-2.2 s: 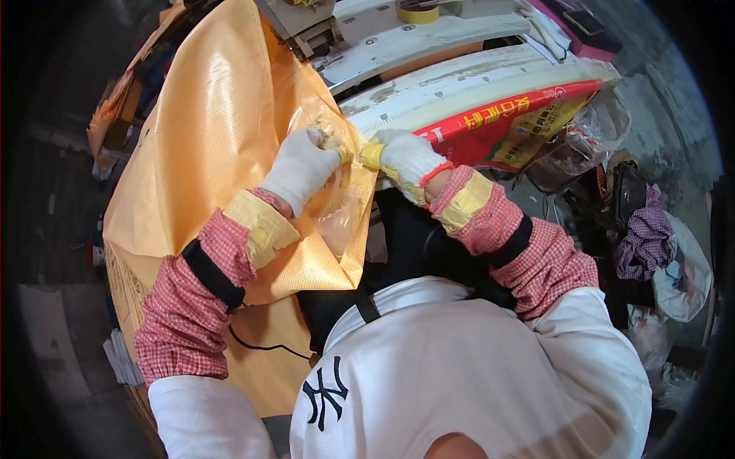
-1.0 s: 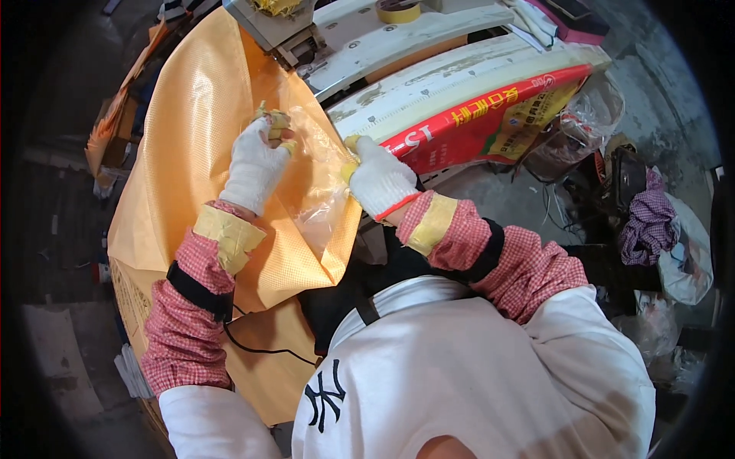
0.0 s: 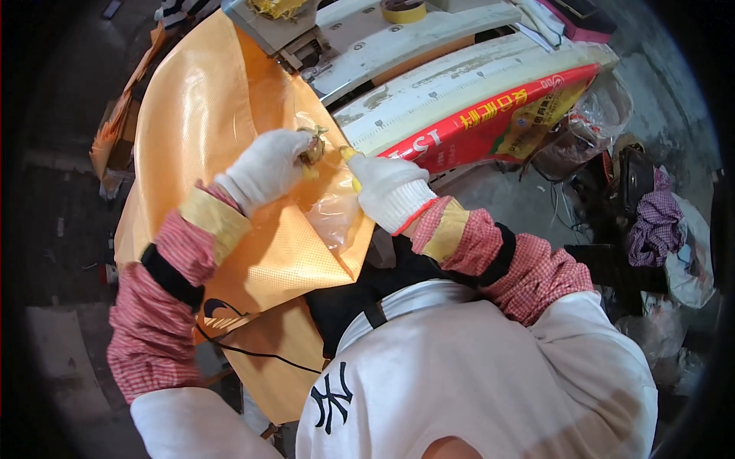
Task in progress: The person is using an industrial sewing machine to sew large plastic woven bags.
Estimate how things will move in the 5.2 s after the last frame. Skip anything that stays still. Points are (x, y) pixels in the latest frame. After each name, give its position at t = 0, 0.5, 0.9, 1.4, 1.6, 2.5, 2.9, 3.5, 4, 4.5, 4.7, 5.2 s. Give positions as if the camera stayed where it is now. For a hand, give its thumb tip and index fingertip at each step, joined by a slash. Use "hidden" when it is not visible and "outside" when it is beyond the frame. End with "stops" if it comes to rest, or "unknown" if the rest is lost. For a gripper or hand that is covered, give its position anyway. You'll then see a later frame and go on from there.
orange woven plastic bag with clear liner: (224, 149) (236, 162) (233, 162) (231, 166) (230, 165) (233, 165) (229, 168) (227, 167) (230, 170) (226, 170) (219, 165) (209, 128)
left hand: (305, 168)/(309, 156) (337, 160)/(324, 151) (332, 151)/(321, 140) (344, 156)/(345, 137) (339, 142)/(338, 127) (331, 142)/(325, 128) (327, 159)/(330, 141) (316, 154)/(330, 146) (345, 186)/(346, 171) (348, 196)/(357, 194) (344, 198)/(346, 184) (184, 114)/(192, 101)
right hand: (368, 183)/(365, 170) (369, 181)/(362, 160) (368, 178)/(363, 155) (363, 178)/(365, 161) (366, 178)/(367, 161) (358, 172)/(360, 153) (364, 178)/(361, 163) (367, 178)/(365, 160) (340, 150)/(354, 163) (342, 168)/(357, 169) (366, 170)/(374, 167) (334, 136)/(336, 131)

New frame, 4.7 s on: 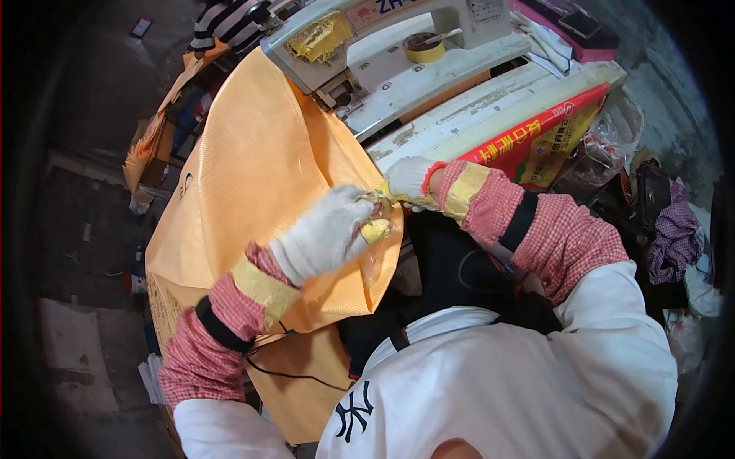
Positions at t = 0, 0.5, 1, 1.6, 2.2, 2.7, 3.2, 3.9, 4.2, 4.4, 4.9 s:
orange woven plastic bag with clear liner: (262, 193) (253, 159) (289, 189) (293, 178) (307, 202) (301, 203) (289, 208) (285, 187) (282, 189) (278, 193) (275, 201)
left hand: (376, 227)/(377, 214) (234, 145)/(240, 134) (393, 319)/(384, 311) (269, 257)/(265, 231) (375, 346)/(371, 339) (320, 334)/(346, 302) (249, 323)/(227, 289) (299, 310)/(302, 293) (297, 331)/(299, 309) (327, 326)/(328, 314) (343, 263)/(357, 257)
right hand: (395, 202)/(403, 200) (366, 170)/(368, 165) (349, 172)/(363, 169) (379, 198)/(374, 189) (378, 209)/(385, 192) (376, 259)/(359, 244) (377, 242)/(372, 227) (350, 225)/(357, 210) (369, 196)/(375, 191) (374, 228)/(372, 223) (408, 301)/(406, 291)

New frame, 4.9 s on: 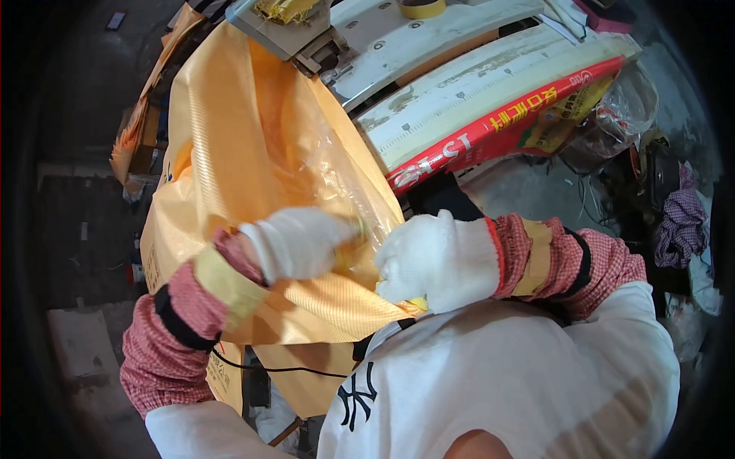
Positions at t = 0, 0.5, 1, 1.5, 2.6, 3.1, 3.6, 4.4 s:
orange woven plastic bag with clear liner: (255, 189) (258, 184) (235, 189) (238, 200) (233, 202) (241, 204) (241, 196) (232, 203)
left hand: (339, 253)/(354, 243) (287, 193)/(265, 157) (283, 210)/(284, 202) (314, 253)/(314, 249) (355, 194)/(353, 186) (372, 197)/(371, 192) (374, 218)/(377, 207) (352, 182)/(338, 175)
right hand: (413, 294)/(410, 282) (383, 226)/(380, 205) (385, 282)/(371, 278) (392, 286)/(380, 286) (389, 285)/(380, 280) (398, 243)/(386, 229) (371, 157)/(374, 136) (357, 147)/(352, 123)

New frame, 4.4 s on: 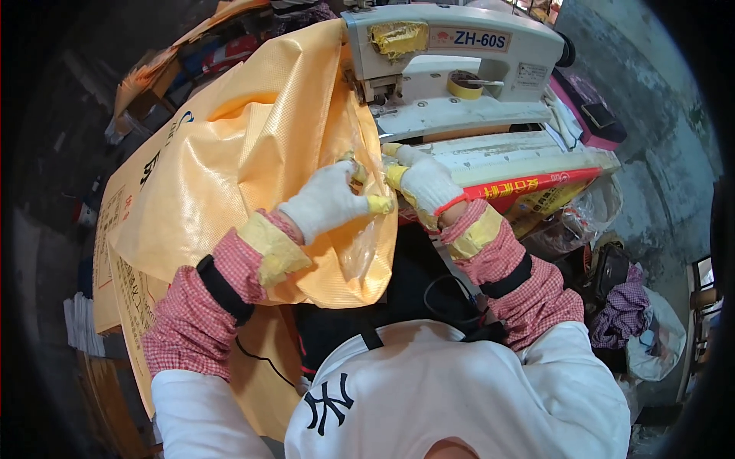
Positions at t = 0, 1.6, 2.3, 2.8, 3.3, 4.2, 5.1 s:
orange woven plastic bag with clear liner: (255, 170) (270, 149) (280, 143) (285, 147) (301, 122) (312, 153) (328, 173)
left hand: (372, 196)/(358, 187) (352, 166)/(352, 145) (364, 192)/(359, 184) (382, 188)/(389, 178) (300, 159)/(300, 140) (394, 308)/(395, 300) (388, 186)/(378, 183)
right hand: (383, 171)/(381, 153) (393, 175)/(394, 169) (382, 175)/(387, 167) (383, 182)/(385, 179) (358, 148)/(360, 146) (376, 167)/(364, 143) (403, 246)/(388, 243)

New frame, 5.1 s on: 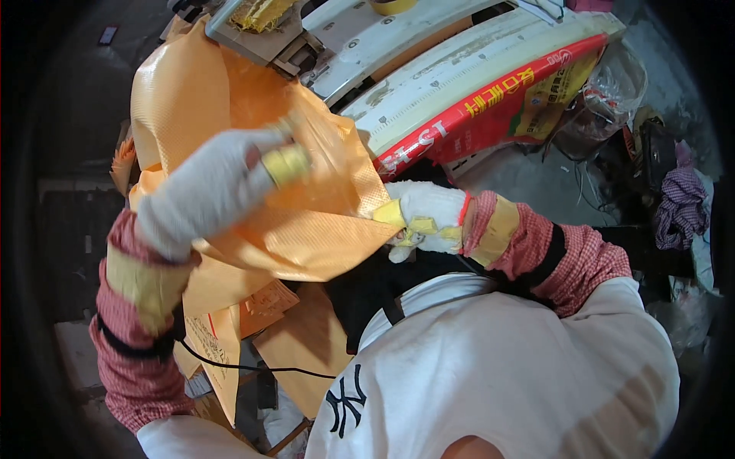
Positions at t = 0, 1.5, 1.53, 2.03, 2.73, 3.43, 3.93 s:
orange woven plastic bag with clear liner: (258, 189) (251, 202) (250, 201) (251, 205) (258, 202) (253, 217) (246, 206)
left hand: (308, 180)/(305, 177) (342, 196)/(343, 188) (342, 193)/(343, 184) (344, 165)/(353, 156) (355, 151)/(357, 145) (312, 151)/(312, 134) (334, 160)/(330, 148)
right hand: (371, 225)/(359, 224) (401, 260)/(394, 255) (404, 260)/(396, 253) (412, 261)/(398, 247) (406, 254)/(396, 242) (400, 258)/(398, 255) (399, 241)/(391, 232)

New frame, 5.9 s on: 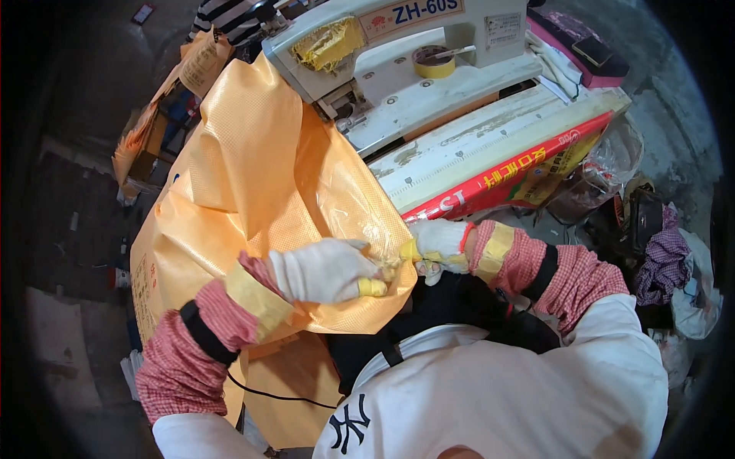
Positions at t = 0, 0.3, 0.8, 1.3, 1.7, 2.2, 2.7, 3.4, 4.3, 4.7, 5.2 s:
orange woven plastic bag with clear liner: (262, 201) (254, 134) (270, 170) (281, 162) (248, 137) (228, 131) (211, 133) (130, 181) (309, 391) (191, 327) (206, 347)
left hand: (358, 276)/(371, 271) (298, 210)/(294, 197) (371, 300)/(368, 293) (357, 300)/(352, 296) (351, 187)/(345, 187) (269, 205)/(269, 200) (177, 336)/(138, 292) unknown
right hand: (403, 252)/(396, 258) (360, 166)/(367, 177) (346, 168)/(337, 179) (400, 238)/(389, 235) (343, 167)/(332, 180) (346, 167)/(334, 139) outside/(312, 2) outside (278, 397)/(275, 392) (236, 414)/(235, 410) (259, 408)/(260, 405)

